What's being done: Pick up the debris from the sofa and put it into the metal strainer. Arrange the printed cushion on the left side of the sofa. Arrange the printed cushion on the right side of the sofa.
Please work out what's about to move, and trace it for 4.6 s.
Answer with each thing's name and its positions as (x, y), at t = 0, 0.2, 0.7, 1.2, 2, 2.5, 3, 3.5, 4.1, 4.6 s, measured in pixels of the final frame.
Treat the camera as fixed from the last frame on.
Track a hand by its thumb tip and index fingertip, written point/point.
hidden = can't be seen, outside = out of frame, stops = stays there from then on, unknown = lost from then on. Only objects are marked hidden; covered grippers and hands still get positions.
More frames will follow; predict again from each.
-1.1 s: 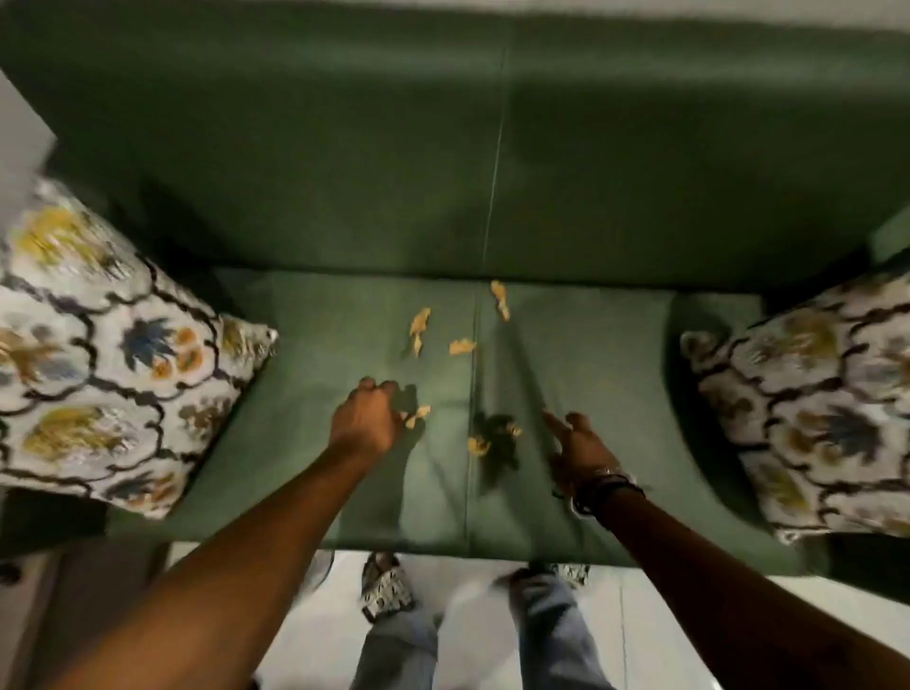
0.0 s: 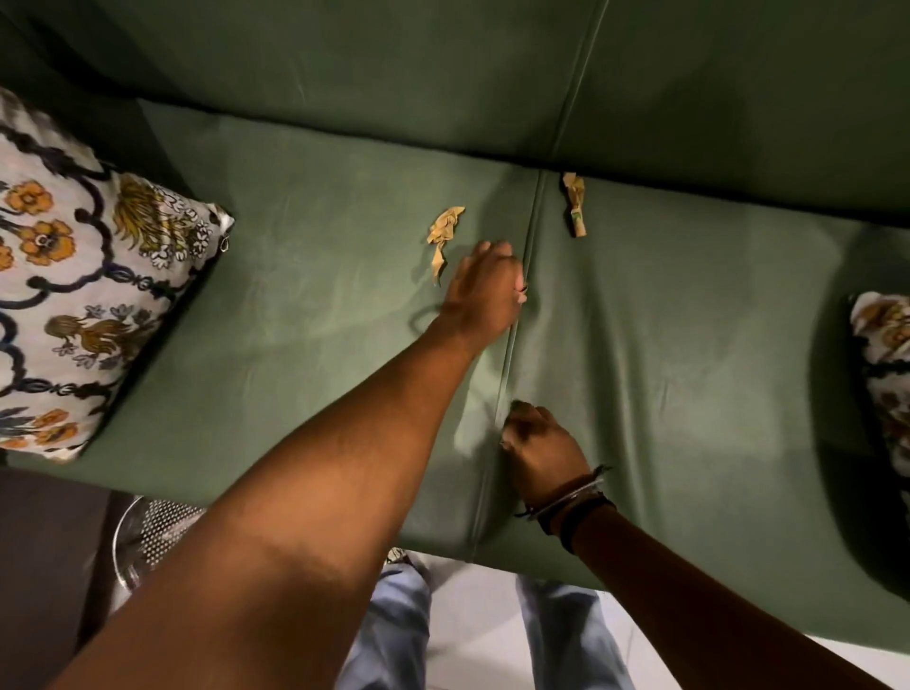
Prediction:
floral printed cushion: (78, 285) (78, 285) (78, 285) (78, 285) (78, 285) (78, 285) outside (218, 26) (403, 246) (403, 246)
floral printed cushion: (887, 370) (887, 370) (887, 370) (887, 370) (887, 370) (887, 370) (887, 370) (887, 370) (887, 370) outside
curled yellow scrap: (444, 236) (444, 236) (444, 236) (444, 236) (287, 426) hidden hidden hidden hidden hidden
long twisted yellow scrap: (574, 202) (574, 202) (574, 202) (574, 202) (319, 451) hidden hidden hidden hidden hidden
left hand: (514, 291)/(512, 289) (481, 337)/(479, 341) (144, 572)/(146, 573) (311, 385)/(301, 375) (276, 451)/(282, 437) (74, 567)/(56, 541) outside (37, 38)/outside outside outside
right hand: (515, 455)/(512, 444) (520, 471)/(518, 477) (172, 550)/(181, 541) (459, 322)/(468, 305) (337, 470)/(343, 485) (129, 524)/(139, 522) outside (249, 150)/(301, 92) outside outside

